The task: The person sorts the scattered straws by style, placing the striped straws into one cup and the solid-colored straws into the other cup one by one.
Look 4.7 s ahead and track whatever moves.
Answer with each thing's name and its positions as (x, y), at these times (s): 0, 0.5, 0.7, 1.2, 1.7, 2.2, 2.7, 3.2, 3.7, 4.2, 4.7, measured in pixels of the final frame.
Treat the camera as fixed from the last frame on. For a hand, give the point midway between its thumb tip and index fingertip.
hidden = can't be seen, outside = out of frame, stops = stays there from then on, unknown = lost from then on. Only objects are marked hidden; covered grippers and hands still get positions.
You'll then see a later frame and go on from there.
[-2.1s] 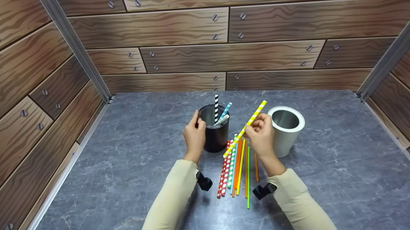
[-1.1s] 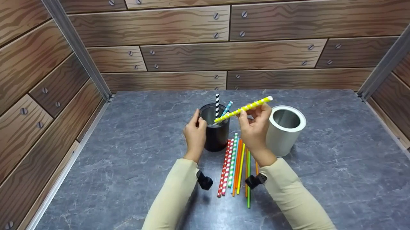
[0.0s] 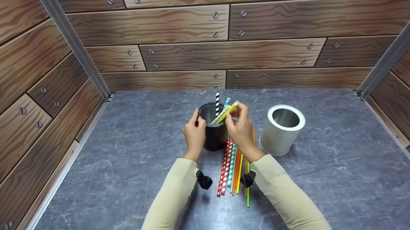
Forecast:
green and white striped straw: (232, 160) (232, 160) (232, 160) (232, 160) (232, 160) (231, 159) (228, 158) (226, 157) (227, 154) (232, 151) (239, 144)
right hand: (237, 114) (238, 116) (241, 120) (240, 134) (237, 145) (236, 150) (235, 149) (233, 147) (235, 143) (241, 140) (249, 134)

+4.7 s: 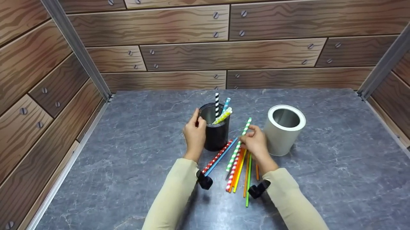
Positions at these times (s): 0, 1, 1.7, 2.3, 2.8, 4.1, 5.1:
green and white striped straw: (239, 144) (246, 127) (251, 112) (239, 113) (232, 116) (207, 118) (207, 118)
right hand: (249, 134) (258, 117) (265, 110) (251, 113) (240, 118) (237, 137) (235, 149)

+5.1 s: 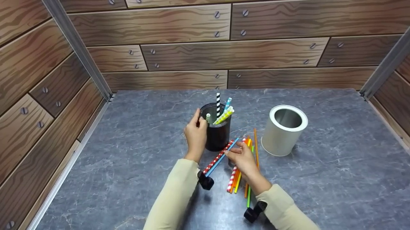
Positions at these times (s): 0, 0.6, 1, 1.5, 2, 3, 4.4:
red and white striped straw: (236, 165) (237, 165) (237, 165) (235, 165) (236, 162) (237, 153) (252, 115)
right hand: (237, 149) (242, 152) (242, 156) (242, 158) (242, 153) (246, 142) (263, 115)

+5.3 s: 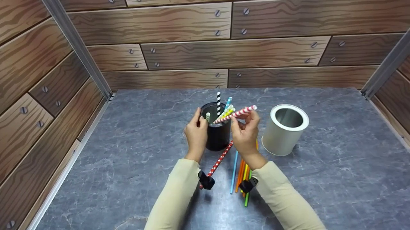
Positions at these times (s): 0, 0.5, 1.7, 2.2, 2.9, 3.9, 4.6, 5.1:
red and white striped straw: (234, 114) (227, 114) stops
red straw with white dots: (217, 164) (217, 164) (217, 164) (217, 163) (220, 161) (228, 157) (237, 144) (244, 123)
right hand: (245, 117) (239, 116) (234, 147) (230, 156) (226, 153) (235, 148) (245, 136) (253, 119)

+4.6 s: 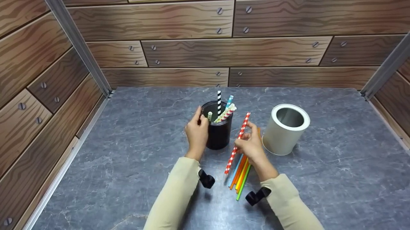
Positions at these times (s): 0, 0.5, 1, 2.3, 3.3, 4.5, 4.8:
red straw with white dots: (238, 143) (245, 122) (247, 106) (235, 109) (226, 118) stops
left hand: (208, 114) (207, 114) (208, 115) (208, 115) (208, 114) (248, 146) (244, 158)
right hand: (245, 135) (254, 118) (256, 106) (241, 111) (256, 116) (312, 115) (311, 116)

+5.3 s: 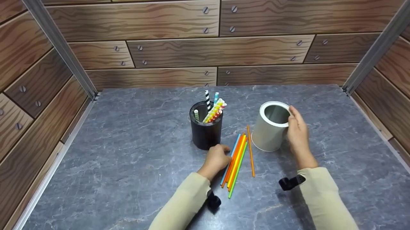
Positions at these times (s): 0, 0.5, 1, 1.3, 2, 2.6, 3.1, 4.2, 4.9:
solid light blue straw: (230, 160) (230, 157) (231, 157) (232, 155) (238, 141) (248, 115) (247, 99) (258, 102) (266, 116)
left hand: (235, 157) (237, 157) (237, 156) (238, 154) (244, 142) (251, 123) (253, 106) (262, 106) (260, 112)

